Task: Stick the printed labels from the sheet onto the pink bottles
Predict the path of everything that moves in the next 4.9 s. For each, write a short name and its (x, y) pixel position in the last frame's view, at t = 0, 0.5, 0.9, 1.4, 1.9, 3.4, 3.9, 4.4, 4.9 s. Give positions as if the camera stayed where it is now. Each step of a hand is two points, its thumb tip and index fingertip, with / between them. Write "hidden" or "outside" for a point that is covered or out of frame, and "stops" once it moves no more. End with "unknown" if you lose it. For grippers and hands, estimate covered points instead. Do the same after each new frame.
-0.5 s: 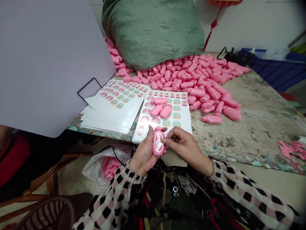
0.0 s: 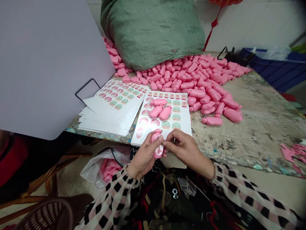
pink plastic bottle: (157, 144) (164, 142) (164, 137) (158, 141) (102, 173) hidden hidden hidden hidden
pink plastic bottle: (165, 113) (165, 113) (165, 113) (165, 113) (165, 113) (139, 154) (146, 152) stops
oval pink label: (158, 146) (164, 142) (164, 137) (159, 142) hidden hidden hidden hidden hidden
small metal picking tool: hidden hidden (177, 128) (172, 131) hidden (147, 128) stops
left hand: (162, 137)/(164, 132) (162, 129)/(168, 131) (160, 123)/(168, 127) (158, 130)/(162, 133) (109, 168)/(103, 165) (142, 154)/(143, 139) (142, 153)/(145, 139) stops
right hand: (164, 143)/(168, 146) (170, 139)/(170, 140) (169, 137)/(174, 128) (167, 133)/(168, 132) (174, 116)/(168, 114) (148, 128)/(147, 128) stops

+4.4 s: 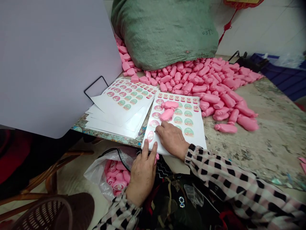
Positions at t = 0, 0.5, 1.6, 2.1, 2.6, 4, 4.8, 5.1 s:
oval pink label: (150, 136) (150, 136) (150, 136) (150, 136) (150, 136) (150, 136) (150, 135) (155, 131)
small metal picking tool: (156, 131) (156, 132) (156, 137) (156, 140) hidden hidden hidden hidden
right hand: (158, 132)/(159, 132) (159, 132)/(159, 133) (159, 139)/(158, 141) (158, 141)/(157, 142) (156, 142)/(155, 144) (154, 135)/(157, 137) (152, 131)/(158, 131) (158, 129)/(163, 131)

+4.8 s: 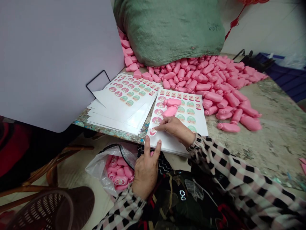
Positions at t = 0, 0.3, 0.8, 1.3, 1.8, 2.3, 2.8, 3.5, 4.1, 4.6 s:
pink plastic bottle: hidden hidden (156, 159) (169, 149) (169, 148) (170, 148) (169, 150) (176, 157) (120, 169) hidden
oval pink label: (153, 131) (159, 127) (173, 139) (172, 149) (171, 149) (171, 149) (171, 152) (177, 157) (123, 173) hidden
left hand: (153, 156)/(159, 142) (155, 156)/(160, 142) (152, 141)/(161, 139) (167, 131)/(178, 133) (166, 130)/(178, 133) (165, 129)/(178, 132) (178, 160)/(176, 135) (190, 163)/(182, 148) (127, 164)/(125, 160) (127, 161)/(126, 154)
right hand: (155, 128)/(161, 128) (162, 126)/(167, 128) (178, 137)/(181, 139) (179, 146)/(180, 148) (177, 147)/(179, 149) (176, 147)/(178, 148) (176, 150)/(177, 151) (175, 146)/(179, 139) (182, 140)/(181, 140) (176, 118)/(168, 114)

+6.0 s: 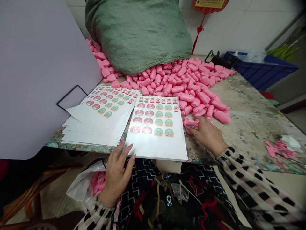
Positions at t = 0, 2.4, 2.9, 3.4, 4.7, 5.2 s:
pink plastic bottle: (192, 123) (201, 126) stops
printed label sheet: (156, 126) (156, 126) (156, 126) (156, 126) hidden (102, 107)
small metal picking tool: hidden (168, 161) (169, 161) (168, 161) (174, 169) (200, 138)
right hand: (191, 126)/(196, 117) (170, 159)/(163, 155) (170, 159)/(163, 155) (170, 159)/(162, 154) (171, 166)/(164, 157) (197, 136)/(194, 133)

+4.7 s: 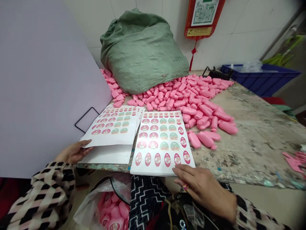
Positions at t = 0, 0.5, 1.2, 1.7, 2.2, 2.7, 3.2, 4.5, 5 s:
pink plastic bottle: (194, 140) (194, 140) (190, 142) (176, 154) (183, 139) (185, 139) (186, 140) stops
small metal picking tool: (184, 187) (208, 151) (202, 149) (198, 147) (188, 126) (186, 127) (186, 127) hidden hidden
right hand: (180, 183)/(172, 173) (205, 150)/(201, 146) (193, 150)/(193, 138) (192, 147)/(189, 138) (190, 127)/(189, 128) (187, 126)/(187, 128) stops

